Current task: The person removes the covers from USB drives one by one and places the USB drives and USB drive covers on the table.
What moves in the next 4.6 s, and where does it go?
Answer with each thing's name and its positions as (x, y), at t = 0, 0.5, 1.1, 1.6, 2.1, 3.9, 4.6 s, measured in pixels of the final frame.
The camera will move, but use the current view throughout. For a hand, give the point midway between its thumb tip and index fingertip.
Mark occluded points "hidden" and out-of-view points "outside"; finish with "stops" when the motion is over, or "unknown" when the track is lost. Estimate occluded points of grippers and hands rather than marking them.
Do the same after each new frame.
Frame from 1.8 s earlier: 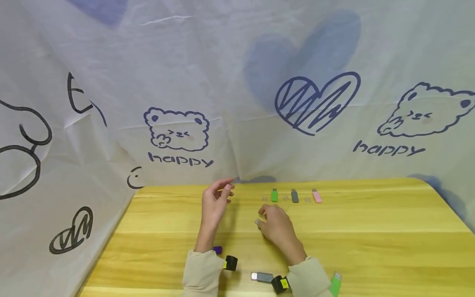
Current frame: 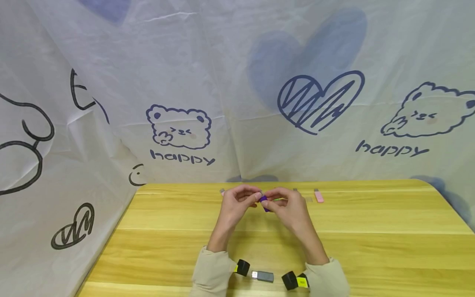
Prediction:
purple USB drive: (265, 204) (264, 204) (265, 207) (264, 196) (254, 195) stops
clear USB cover: (261, 196) (260, 196) (241, 186) (233, 188) (230, 189) (246, 197) (245, 198)
left hand: (257, 190) (256, 189) (240, 182) (231, 183) (227, 184) (244, 191) (242, 188)
right hand: (261, 196) (260, 197) (261, 202) (261, 190) (250, 187) (305, 194) (332, 195)

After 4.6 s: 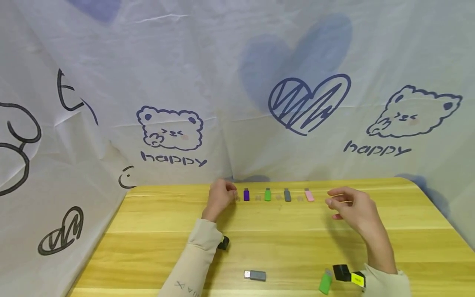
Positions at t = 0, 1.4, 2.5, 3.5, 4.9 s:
pink USB drive: hidden (217, 197) hidden (229, 187) (247, 199)
clear USB cover: hidden (214, 192) hidden (226, 183) (243, 195)
left hand: (235, 189) (194, 180) (188, 182) (198, 182) (240, 190)
right hand: (322, 194) (219, 190) (214, 194) (224, 184) (243, 195)

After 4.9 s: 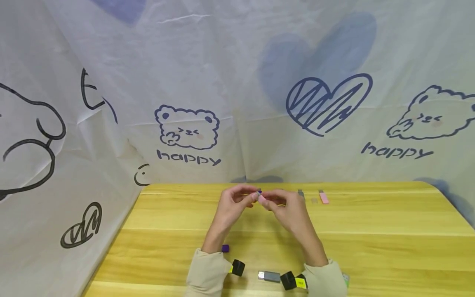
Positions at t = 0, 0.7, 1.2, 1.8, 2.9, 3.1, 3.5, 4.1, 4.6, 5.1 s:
pink USB drive: (262, 200) (262, 201) (261, 201) (263, 204) (264, 207) (263, 206) (260, 214) stops
clear USB cover: (258, 195) (258, 197) (257, 197) (239, 190) (233, 190) (235, 192) (237, 193) (238, 195) (240, 200) (246, 210)
left hand: (255, 190) (256, 192) (254, 191) (237, 187) (232, 187) (235, 189) (236, 190) (237, 191) (238, 196) (243, 207)
right hand: (258, 195) (257, 197) (257, 197) (259, 199) (262, 200) (262, 200) (258, 207) (259, 208) (261, 206) (283, 207)

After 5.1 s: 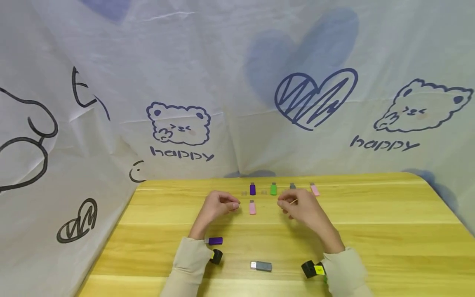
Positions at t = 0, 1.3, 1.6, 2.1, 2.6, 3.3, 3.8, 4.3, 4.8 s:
purple USB drive: (215, 241) (215, 241) (215, 241) (215, 241) (215, 241) (214, 241) (212, 241) (219, 234) (239, 217)
clear USB cover: (206, 241) (206, 241) (206, 241) (206, 241) (206, 241) (207, 241) (207, 242) (215, 236) (231, 217)
left hand: (236, 201) (242, 203) (238, 198) (225, 187) (206, 184) (199, 191) (199, 191) (202, 188) (222, 186)
right hand: (274, 200) (327, 194) (319, 196) (288, 197) (235, 217) (213, 234) (210, 238) (219, 230) (234, 216)

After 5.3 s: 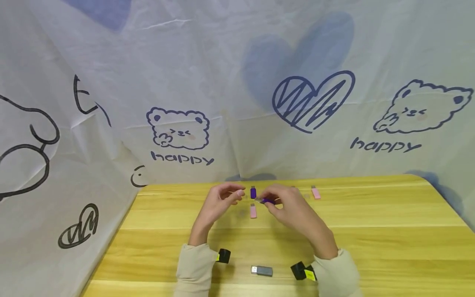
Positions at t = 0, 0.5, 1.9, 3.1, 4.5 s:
purple USB drive: (267, 201) (273, 197) (270, 196) (268, 197) (279, 197)
clear USB cover: (258, 200) (265, 195) (264, 190) (260, 193) (250, 191)
left hand: (241, 189) (254, 190) (260, 188) (258, 188) (247, 189)
right hand: (259, 200) (266, 196) (265, 194) (264, 196) (275, 192)

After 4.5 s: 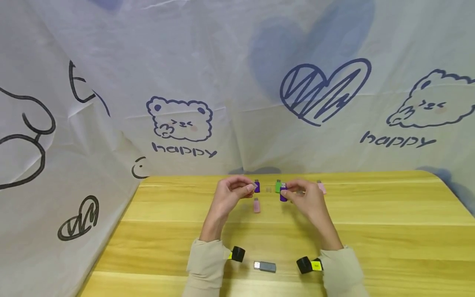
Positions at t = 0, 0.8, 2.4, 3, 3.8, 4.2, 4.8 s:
purple USB drive: (284, 193) (279, 208) stops
clear USB cover: (254, 186) (253, 191) (269, 207) stops
left hand: (251, 184) (251, 188) (267, 201) (266, 196) (248, 179) (245, 178) (243, 178)
right hand: (280, 188) (276, 201) (328, 183) (335, 183) (303, 188) (278, 210) (257, 254)

